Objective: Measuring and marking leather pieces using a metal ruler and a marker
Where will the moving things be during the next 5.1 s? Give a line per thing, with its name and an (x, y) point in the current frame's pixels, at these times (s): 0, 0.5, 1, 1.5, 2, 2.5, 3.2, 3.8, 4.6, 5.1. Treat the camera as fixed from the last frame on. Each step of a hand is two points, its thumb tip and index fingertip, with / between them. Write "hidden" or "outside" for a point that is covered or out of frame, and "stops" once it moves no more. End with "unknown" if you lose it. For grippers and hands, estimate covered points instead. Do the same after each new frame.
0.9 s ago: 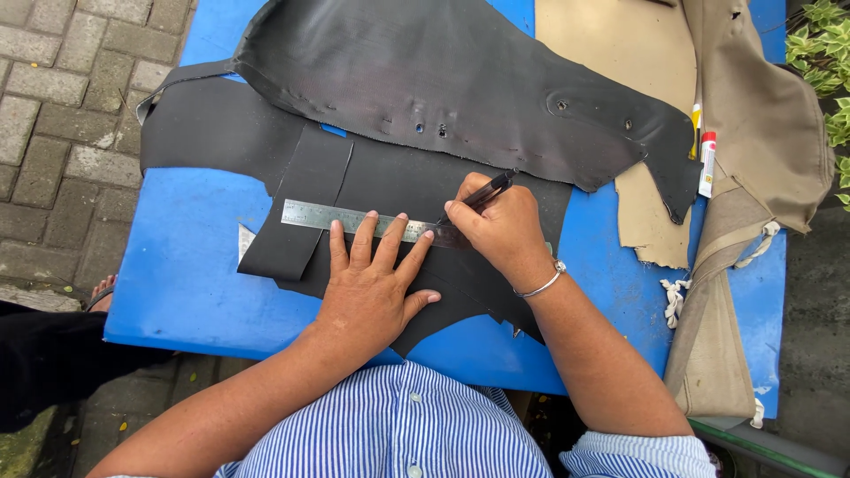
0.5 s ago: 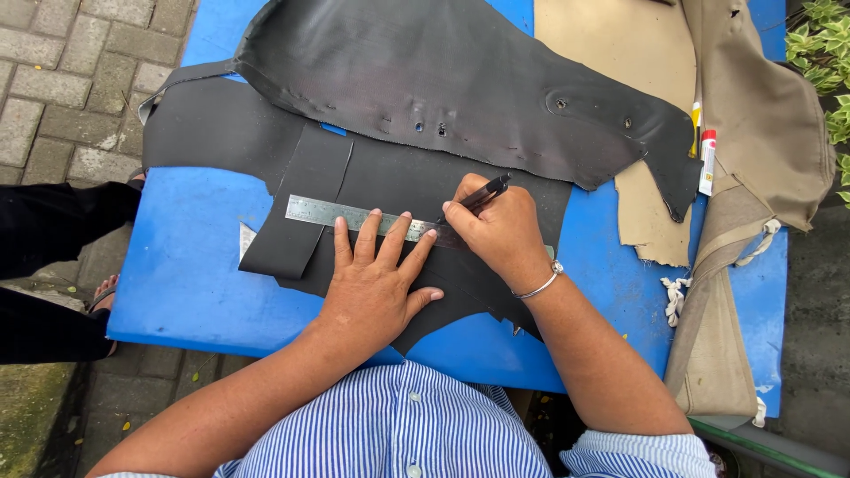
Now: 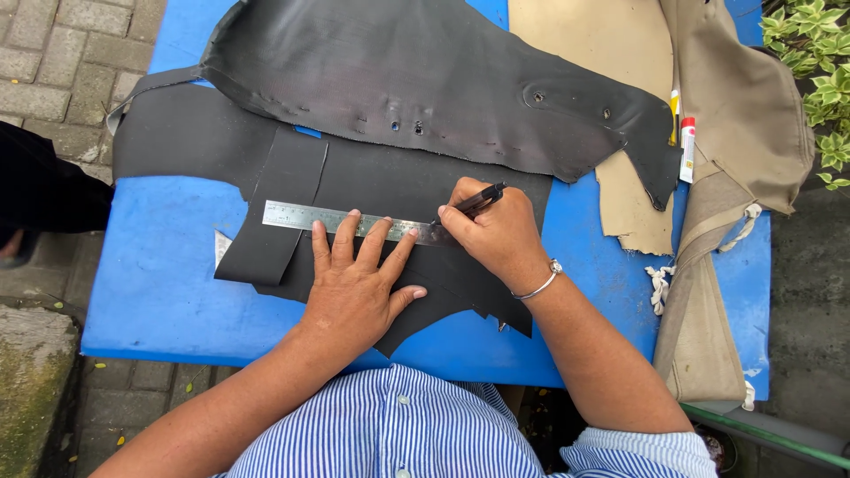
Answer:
metal ruler: (398, 230) (398, 231) (409, 237) (427, 236) (426, 234) (425, 233) (428, 235) (380, 244) stops
black pen: (471, 203) (545, 216) (542, 217) (541, 221) (549, 221) (559, 225) (596, 231) (581, 220) (289, 186) (314, 197)
left hand: (423, 290)/(410, 236) (423, 292)/(413, 235) (451, 306)/(430, 245) (466, 304)/(445, 243) (463, 302)/(445, 240) (461, 301)/(446, 239) (460, 305)/(443, 239) (417, 315)/(397, 246) (413, 316)/(393, 259) (410, 315)/(391, 255)
right hand: (443, 206)/(456, 220) (519, 218)/(526, 233) (517, 220)/(524, 234) (516, 220)/(526, 235) (517, 221)/(528, 234) (531, 223)/(538, 236) (561, 231)/(566, 239) (557, 225)/(560, 236) (259, 201)/(255, 196) (286, 208)/(290, 210)

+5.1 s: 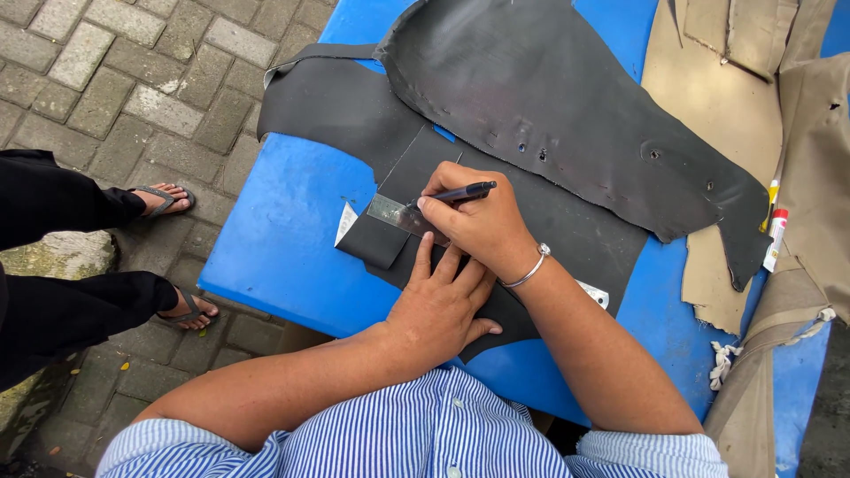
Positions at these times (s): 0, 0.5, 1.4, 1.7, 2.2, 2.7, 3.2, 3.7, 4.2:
metal ruler: (483, 254) (485, 253) (486, 252) (487, 253) (489, 253) (488, 252) (517, 274) (530, 271) (533, 270)
black pen: (453, 195) (488, 214) (566, 243) (591, 259) (626, 275) (669, 296) (676, 294) (668, 300) (690, 303)
left hand: (504, 328)/(494, 265) (502, 326)/(495, 261) (501, 326)/(498, 264) (501, 326)/(498, 265) (496, 324)/(497, 264) (495, 324)/(497, 264) (526, 347)/(525, 286) (540, 343)/(541, 281) (542, 337)/(540, 279)
right hand: (423, 198)/(427, 201) (459, 212)/(458, 212) (532, 239)/(536, 249) (559, 254)/(561, 261) (593, 268)/(593, 275) (635, 285)/(635, 290) (644, 287)/(643, 293) (641, 289)/(642, 299) (657, 293)/(658, 304)

